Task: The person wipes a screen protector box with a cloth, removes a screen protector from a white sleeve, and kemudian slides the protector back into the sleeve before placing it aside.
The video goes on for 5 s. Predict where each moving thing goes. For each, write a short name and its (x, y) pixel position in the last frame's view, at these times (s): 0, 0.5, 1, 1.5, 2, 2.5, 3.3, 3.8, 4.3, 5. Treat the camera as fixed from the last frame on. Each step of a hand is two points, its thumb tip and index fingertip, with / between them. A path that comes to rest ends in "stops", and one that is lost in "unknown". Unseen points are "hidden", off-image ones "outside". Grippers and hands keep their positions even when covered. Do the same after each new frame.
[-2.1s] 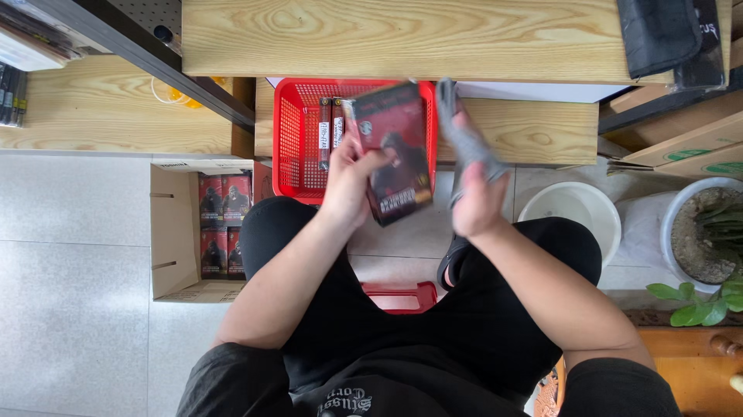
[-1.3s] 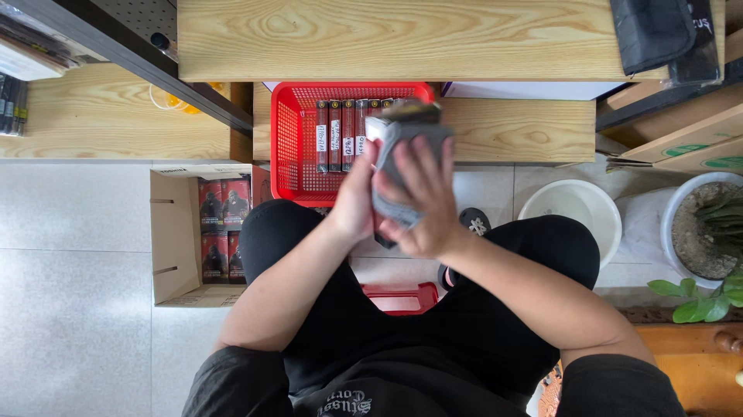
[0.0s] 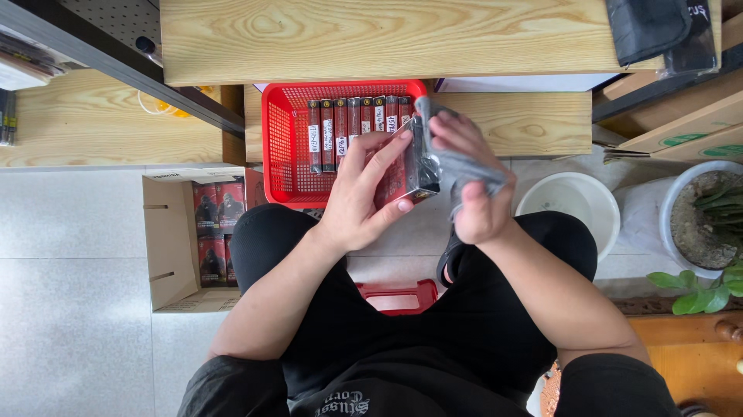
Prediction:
red and black gorilla screen protector box: (403, 168) (402, 163) (401, 182) (405, 183) (408, 186) (400, 186) (384, 148) (391, 179) (387, 140) (374, 148)
gray cleaning cloth: (459, 162) (458, 170) (441, 161) (445, 166) (448, 163) (441, 187) (382, 191) (441, 135) (468, 125) (451, 152)
left hand: (415, 206)/(409, 132) (412, 209)/(399, 127) (427, 225)/(416, 149) (421, 227)/(413, 149) (417, 225)/(417, 150) (414, 212)/(416, 149) (338, 125)/(396, 143) (390, 170)/(383, 148) (421, 172)/(403, 138) (408, 156)/(376, 122)
right hand: (478, 191)/(434, 142) (464, 192)/(435, 142) (454, 198)/(424, 141) (458, 203)/(423, 146) (457, 180)/(424, 140) (451, 232)/(412, 186) (359, 247)/(340, 203) (465, 122)/(432, 94) (498, 115)/(469, 93) (462, 132)/(436, 118)

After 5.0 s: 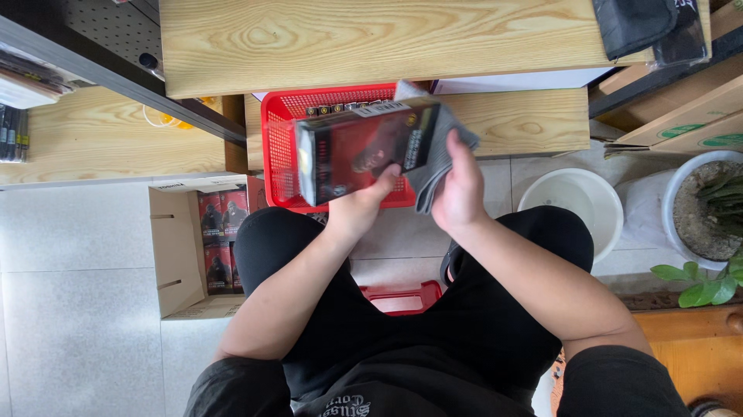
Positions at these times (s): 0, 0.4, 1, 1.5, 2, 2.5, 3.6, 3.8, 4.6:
red and black gorilla screen protector box: (366, 148) (336, 143) (389, 164) (367, 136) (369, 137) (388, 145) (363, 154) (371, 155) (369, 145)
gray cleaning cloth: (439, 148) (410, 174) (453, 121) (526, 35) (521, 42) (526, 39) stops
left hand: (399, 154)/(367, 123) (372, 148)/(359, 121) (415, 174)/(399, 157) (388, 171)/(375, 149) (385, 177)/(373, 147) (385, 182)/(370, 135) (382, 180)/(382, 118) (383, 184)/(385, 120) (376, 174)/(364, 107)
right hand: (450, 129)/(426, 117) (421, 149)/(403, 146) (491, 96)/(462, 94) (581, 14)/(545, 5) (561, 45)/(570, 45) (412, 138)/(419, 97) (408, 155)/(415, 126) (438, 141)/(426, 131) (419, 136)/(408, 131)

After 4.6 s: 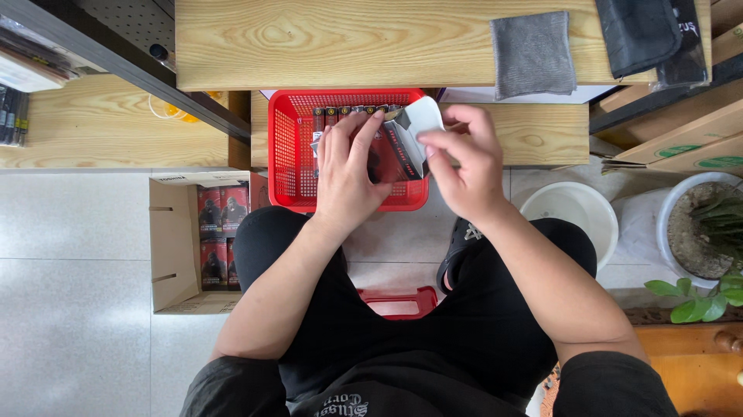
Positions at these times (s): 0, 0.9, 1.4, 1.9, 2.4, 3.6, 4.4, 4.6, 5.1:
red and black gorilla screen protector box: (383, 148) (395, 150) (369, 117) (377, 83) (344, 78) (316, 34) stops
stack of white sleeves: hidden hidden hidden hidden (473, 72) (425, 52) (409, 32) (406, 36) (430, 64)
left hand: (384, 177)/(378, 111) (395, 185)/(390, 116) (400, 118)/(416, 101) (422, 131)/(451, 84) (355, 123)/(348, 37) (405, 55)/(408, 41) (397, 52)/(383, 21) (387, 53)/(385, 29) (411, 100)/(385, 66)
right hand: (432, 142)/(422, 136) (432, 149)/(421, 111) (445, 136)/(437, 108) (465, 95)/(439, 86) (511, 68)/(511, 62) (430, 47)/(430, 14) (422, 54)/(428, 29) (423, 60)/(423, 41) (440, 75)/(439, 64)

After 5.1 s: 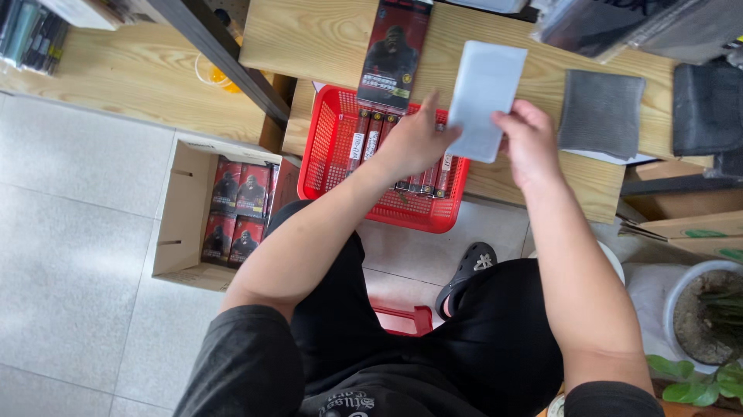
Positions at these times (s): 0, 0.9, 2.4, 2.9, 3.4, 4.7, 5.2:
stack of white sleeves: (485, 101) (464, 164) (477, 107) (480, 106) (479, 107) (471, 100) (469, 113)
clear plastic cup of orange drink: (217, 73) (120, 164) outside outside outside (160, 181) (142, 169)
left hand: (465, 134)/(443, 97) (144, 160)/(108, 164) outside outside outside (197, 188)/(97, 160) (166, 164)/(101, 166)
right hand: (493, 114)/(495, 102) (484, 170)/(481, 156) (490, 113)/(489, 118) (491, 112)/(497, 123) (492, 112)/(495, 118) (486, 107)/(488, 115) (484, 118)/(485, 113)

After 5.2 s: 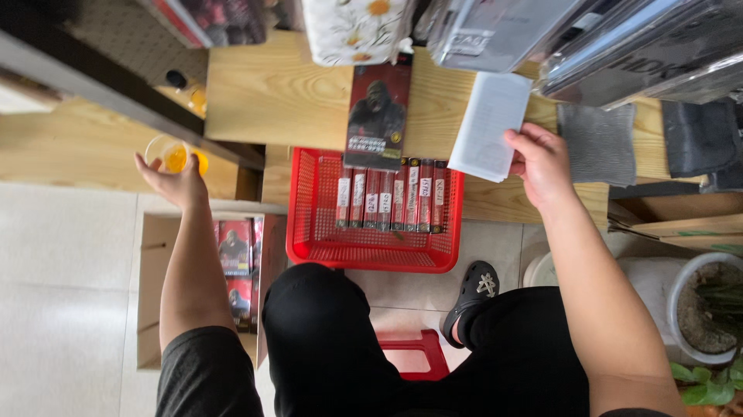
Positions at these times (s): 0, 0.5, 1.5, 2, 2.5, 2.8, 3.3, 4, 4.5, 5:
stack of white sleeves: (490, 126) (496, 138) (517, 167) (505, 113) (505, 105) (485, 99) (508, 104) stops
single white sleeve: hidden hidden hidden hidden hidden (501, 109) (521, 150) (467, 184) (482, 187) (470, 191)
clear plastic cup of orange drink: (174, 159) (201, 167) (269, 122) stops
left hand: (195, 157)/(137, 153) (222, 177)/(161, 175) (312, 285)/(296, 258) (459, 235)/(451, 196) (477, 158)/(475, 107) (471, 153)/(471, 110) (460, 138)/(453, 152) (455, 138)/(514, 164) (475, 161)/(524, 181) (468, 163)/(518, 174)
right hand: (505, 132)/(505, 127) (508, 144)/(509, 138) (524, 178)/(520, 172) (513, 120)/(514, 116) (502, 113)/(530, 104) (505, 117)/(534, 99) (528, 156)/(528, 160) (452, 229)/(452, 244) (460, 223)/(459, 230) (451, 229)/(452, 235)

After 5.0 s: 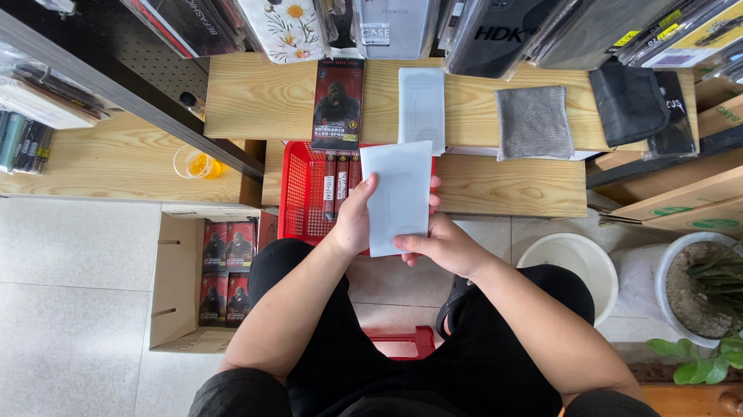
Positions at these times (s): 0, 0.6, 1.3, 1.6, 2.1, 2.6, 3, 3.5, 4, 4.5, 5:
single white sleeve: (397, 198) (400, 192) (395, 210) (398, 205) (397, 209) (431, 238) (426, 233) (439, 209) (448, 217) (447, 215) (454, 235)
black glass screen protector: (404, 138) (397, 136) (398, 158) (397, 153) (402, 147) (457, 188) (454, 185) (468, 167) (485, 167) (490, 164) (507, 168)
left hand: (377, 175)/(436, 174) (385, 172)/(430, 176) (355, 165)/(432, 187) (371, 171)/(436, 191) (379, 168)/(430, 178) (435, 221)/(462, 206) (437, 213)/(441, 187) (424, 236)/(429, 216) (421, 249)/(433, 229) (431, 240)/(440, 218) (438, 263)/(452, 237)
right hand: (392, 237)/(394, 242) (401, 228)/(400, 223) (390, 236)/(385, 236) (394, 235)/(388, 222) (454, 184)/(437, 175) (469, 181)/(467, 184) (465, 180)/(464, 180) (478, 167)/(479, 167) (504, 155)/(504, 155) (509, 152)/(508, 154) (564, 133)/(521, 119)

